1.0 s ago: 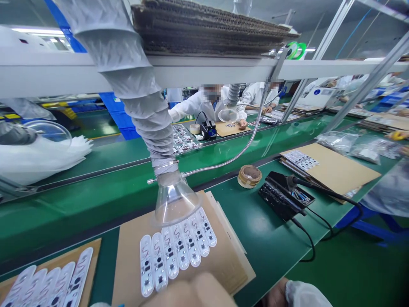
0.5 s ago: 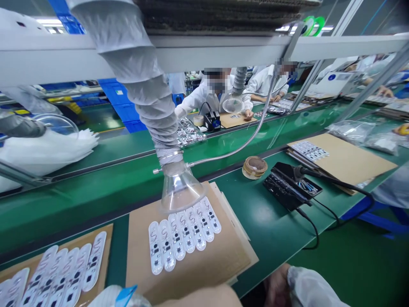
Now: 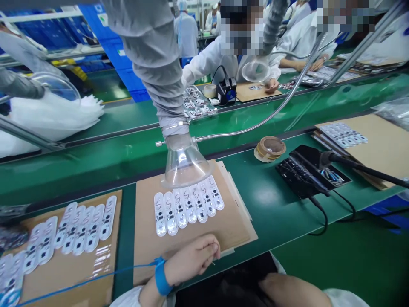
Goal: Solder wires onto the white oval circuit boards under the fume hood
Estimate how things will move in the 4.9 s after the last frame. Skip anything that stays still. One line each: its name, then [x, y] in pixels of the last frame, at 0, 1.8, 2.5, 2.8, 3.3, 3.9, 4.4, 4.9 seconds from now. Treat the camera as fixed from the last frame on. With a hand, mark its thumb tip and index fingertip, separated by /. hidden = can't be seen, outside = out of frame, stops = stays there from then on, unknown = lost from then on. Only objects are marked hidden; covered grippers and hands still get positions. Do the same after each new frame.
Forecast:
black soldering iron: [345, 162] [322, 202] [269, 230] [269, 231] [267, 230] [265, 229] stops
left hand: [223, 240]/[217, 255] [188, 237]/[178, 255] [201, 235]/[190, 251] [200, 234]/[189, 252] [199, 233]/[189, 251] [199, 232]/[189, 249] stops

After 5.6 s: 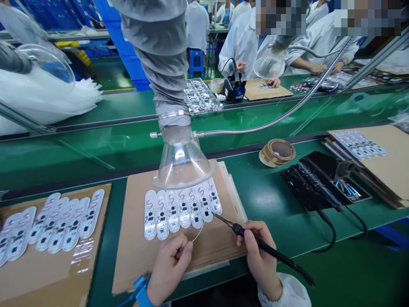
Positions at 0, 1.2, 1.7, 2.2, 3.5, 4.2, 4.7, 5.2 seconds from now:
black soldering iron: [258, 241] [255, 242] [254, 241] [253, 240] [252, 241] [252, 245] [246, 246] [244, 246]
thin solder wire: [198, 234] [197, 236] [195, 236] [195, 236] [186, 237] stops
left hand: [189, 241]/[178, 260] [189, 241]/[176, 259] [189, 241]/[177, 259] [188, 240]/[177, 258] [179, 241]/[179, 248] [175, 241]/[178, 247] stops
right hand: [246, 227]/[243, 230] [242, 227]/[241, 236] [239, 227]/[239, 234] [239, 227]/[238, 234] [238, 228]/[237, 234] [239, 231]/[237, 235] [232, 231]/[230, 237] [230, 232]/[229, 238]

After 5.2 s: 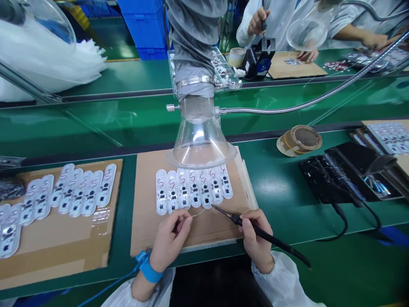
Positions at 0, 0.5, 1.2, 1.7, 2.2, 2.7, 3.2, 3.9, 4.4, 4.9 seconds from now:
black soldering iron: [257, 230] [252, 230] [249, 230] [249, 221] [230, 225] [241, 218] [242, 220] [243, 224] [241, 225] [240, 226]
thin solder wire: [197, 214] [196, 214] [194, 214] [195, 213] [211, 224] [146, 196] [157, 191] [168, 193] stops
left hand: [188, 217]/[189, 222] [188, 216]/[189, 222] [188, 216]/[189, 221] [191, 214]/[191, 222] [205, 224]/[206, 229] [140, 198]/[142, 200] [154, 191]/[154, 197] [163, 193]/[163, 198] stops
right hand: [244, 216]/[240, 221] [239, 217]/[236, 220] [234, 218]/[234, 220] [245, 215]/[240, 211] [219, 219]/[216, 226] [230, 212]/[226, 207] unknown

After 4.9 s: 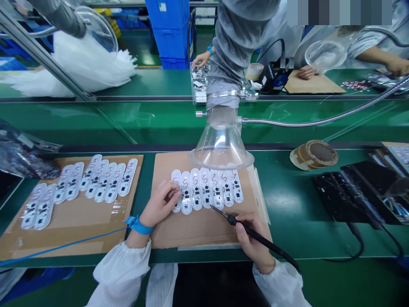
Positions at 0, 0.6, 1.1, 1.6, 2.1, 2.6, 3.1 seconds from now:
black soldering iron: [251, 231] [247, 231] [246, 231] [243, 229] [246, 230] [247, 230] [261, 206]
left hand: [179, 191]/[178, 196] [179, 191]/[178, 196] [179, 192]/[178, 197] [172, 188]/[171, 193] stops
right hand: [237, 221]/[236, 220] [234, 220]/[233, 220] [232, 221]/[232, 220] [229, 219]/[228, 217] [234, 220]/[234, 221] [234, 220]/[232, 221] [251, 195]/[248, 197]

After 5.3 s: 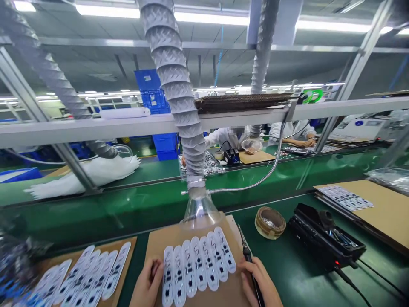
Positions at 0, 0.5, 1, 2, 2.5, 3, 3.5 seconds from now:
black soldering iron: [251, 266] [246, 280] [248, 268] [237, 280] [235, 282] stops
thin solder wire: [164, 262] [142, 255] [161, 243] [176, 260] stops
brown cardboard sheet: [197, 271] [195, 283] [200, 266] stops
row of white oval circuit boards: [198, 263] [198, 263] [203, 249] stops
left hand: [163, 261]/[161, 269] [137, 258]/[137, 262] [155, 245]/[157, 250] [171, 259]/[170, 263] stops
right hand: [246, 271]/[238, 265] [238, 275]/[230, 268] [241, 264]/[233, 259] [224, 271]/[227, 276] [222, 274]/[225, 279] stops

